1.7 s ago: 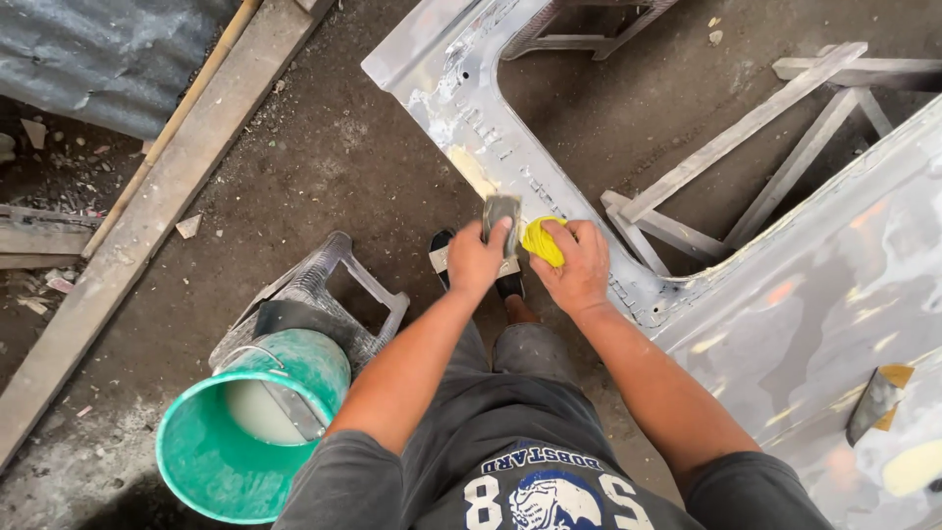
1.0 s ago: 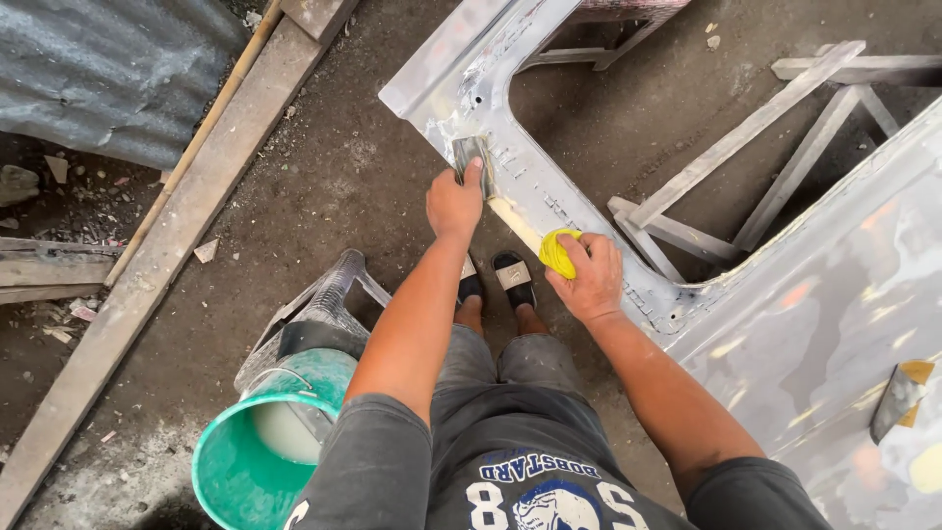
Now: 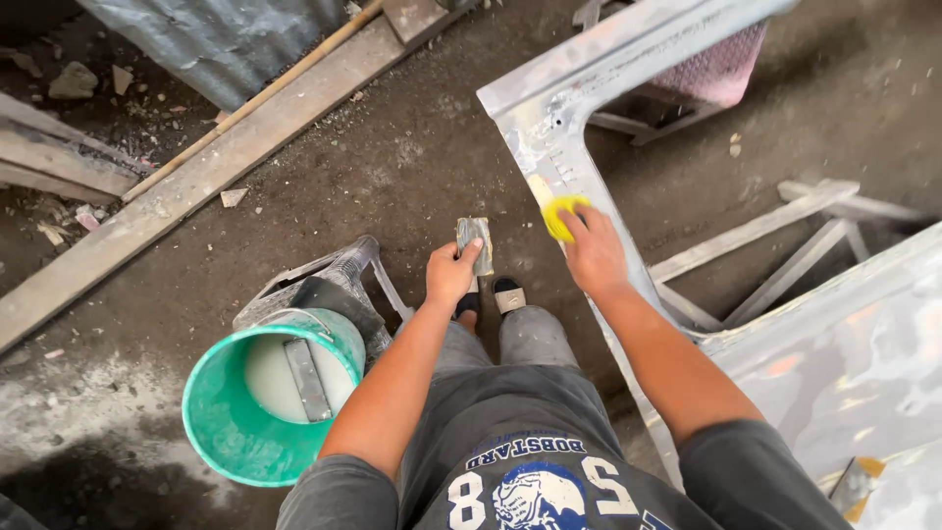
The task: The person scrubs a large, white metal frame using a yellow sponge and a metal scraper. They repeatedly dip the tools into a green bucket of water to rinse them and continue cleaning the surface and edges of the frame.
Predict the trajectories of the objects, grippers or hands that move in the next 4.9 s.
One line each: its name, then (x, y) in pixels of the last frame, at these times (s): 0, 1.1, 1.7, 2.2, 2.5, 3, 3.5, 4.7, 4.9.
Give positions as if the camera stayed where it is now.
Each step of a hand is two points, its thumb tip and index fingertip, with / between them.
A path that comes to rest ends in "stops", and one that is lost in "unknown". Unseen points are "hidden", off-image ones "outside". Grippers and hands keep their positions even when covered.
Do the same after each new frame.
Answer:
gray sandpaper block: (474, 244) (284, 424) (319, 359) (339, 383) (322, 371) (337, 376) (283, 430) (410, 318) (488, 291)
yellow and gray sponge cloth: (564, 218) (279, 422) (308, 382) (325, 360) (278, 385) (289, 400) (252, 433) (417, 297) (524, 230)
left hand: (478, 241)/(473, 254) (285, 426)/(292, 419) (319, 356)/(325, 359) (330, 367)/(339, 372) (318, 367)/(324, 372) (331, 368)/(330, 370) (286, 425)/(296, 420) (410, 320)/(406, 312) (487, 293)/(485, 286)
right hand: (572, 243)/(563, 213) (285, 421)/(266, 407) (313, 379)/(304, 364) (311, 361)/(315, 341) (286, 388)/(269, 375) (293, 403)/(289, 392) (243, 450)/(247, 422) (406, 300)/(409, 281) (517, 245)/(522, 221)

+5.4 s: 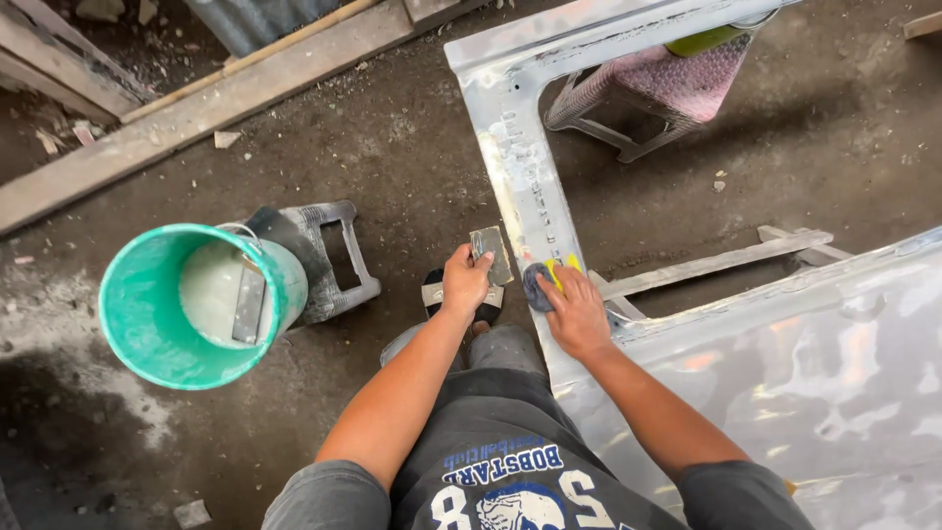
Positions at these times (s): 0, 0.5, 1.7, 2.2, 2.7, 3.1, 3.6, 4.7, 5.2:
gray sandpaper block: (492, 255) (471, 210) (448, 103) (476, 50) (508, 34) (504, 31) (531, 13) (565, 98) (573, 66)
yellow and gray sponge cloth: (551, 281) (511, 169) (540, 35) (507, 101) (509, 79) (500, 74) (517, 43) (553, 29) (629, 7)
left hand: (490, 255)/(488, 249) (471, 211)/(470, 208) (448, 101)/(448, 98) (471, 56)/(468, 40) (501, 34)/(508, 25) (505, 25)/(507, 25) (528, 8)/(536, 0) (556, 31)/(583, 22) (626, 27)/outside
right hand: (553, 310)/(540, 276) (513, 196)/(512, 156) (532, 46)/(552, 22) (506, 125)/(507, 98) (497, 94)/(517, 76) (511, 66)/(516, 81) (503, 43)/(533, 52) (558, 104)/(570, 109) (564, 65)/(578, 71)

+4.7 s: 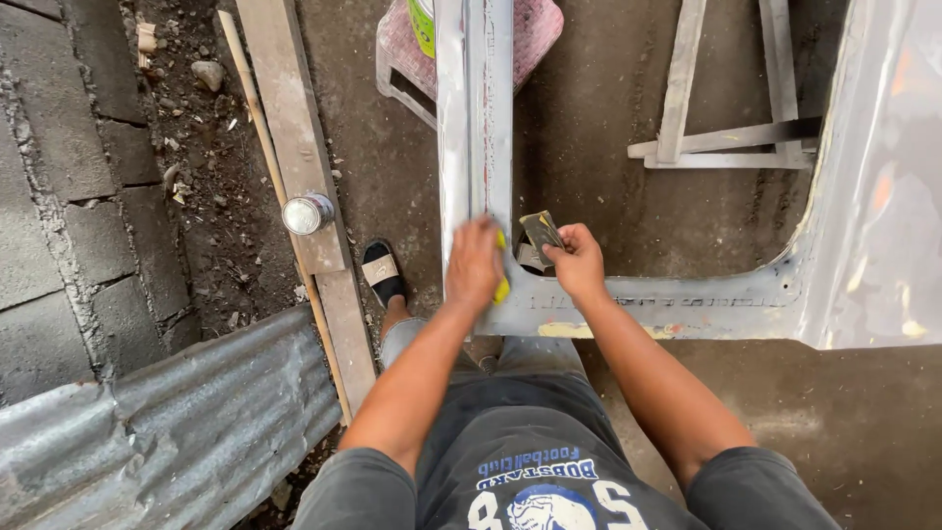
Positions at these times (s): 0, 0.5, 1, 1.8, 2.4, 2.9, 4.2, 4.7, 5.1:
gray sandpaper block: (542, 237) (518, 226) (511, 207) (507, 182) (505, 164) (509, 198) (508, 167) (511, 187) (509, 90)
yellow and gray sponge cloth: (495, 258) (488, 162) (459, 173) (468, 141) stops
left hand: (494, 252)/(496, 225) (505, 169)/(486, 123) (464, 162)/(435, 159) (472, 148)/(452, 105) stops
right hand: (545, 246)/(555, 238) (515, 236)/(523, 221) (510, 211)/(519, 207) (503, 181)/(513, 177) (504, 167)/(517, 163) (506, 197)/(519, 194) (507, 172)/(519, 167) (508, 184)/(521, 180) (506, 93)/(524, 88)

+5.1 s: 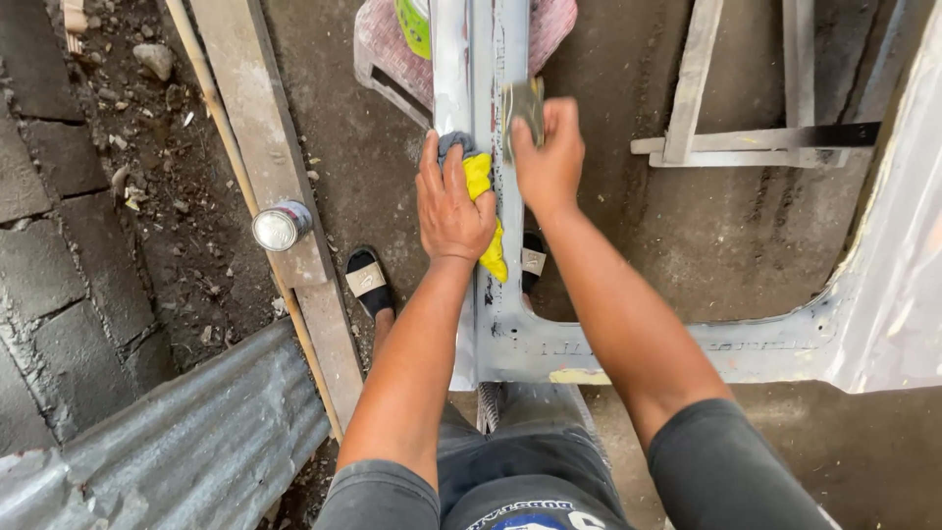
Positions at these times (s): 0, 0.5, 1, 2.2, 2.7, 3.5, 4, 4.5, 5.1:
gray sandpaper block: (523, 116) (524, 55) (526, 115) (521, 135) (522, 233) (519, 144) (517, 245) (521, 260) (522, 264)
right hand: (518, 120)/(540, 115) (523, 67)/(545, 66) (524, 117)/(542, 112) (519, 144)/(535, 138) (517, 231)/(533, 227) (517, 148)/(535, 142) (515, 253)/(530, 250) (517, 263)/(531, 258) (515, 270)/(529, 264)

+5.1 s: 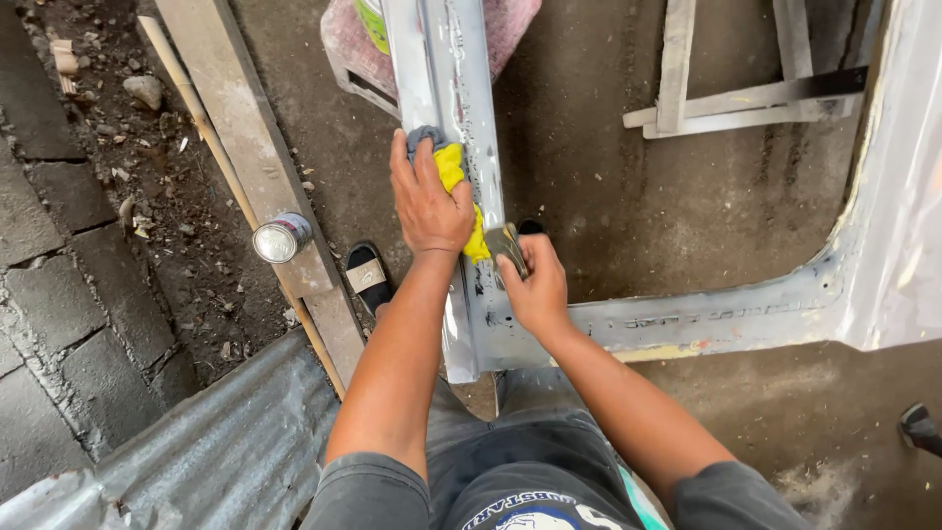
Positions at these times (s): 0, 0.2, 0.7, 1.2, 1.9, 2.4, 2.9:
gray sandpaper block: (506, 250) (498, 177) (503, 238) (505, 254) (512, 256) (512, 263) (518, 280)
yellow and gray sponge cloth: (447, 172) (446, 172) (448, 171) (448, 172) (485, 251) (484, 69) (502, 180)
left hand: (457, 180)/(424, 137) (455, 179)/(423, 137) (458, 180)/(426, 139) (459, 180)/(426, 138) (486, 276)/(475, 218) (473, 83)/(467, 18) (495, 201)/(495, 146)
right hand: (500, 258)/(513, 250) (491, 184)/(507, 178) (498, 247)/(513, 240) (497, 258)/(511, 252) (505, 260)/(518, 252) (507, 268)/(523, 263) (517, 291)/(531, 278)

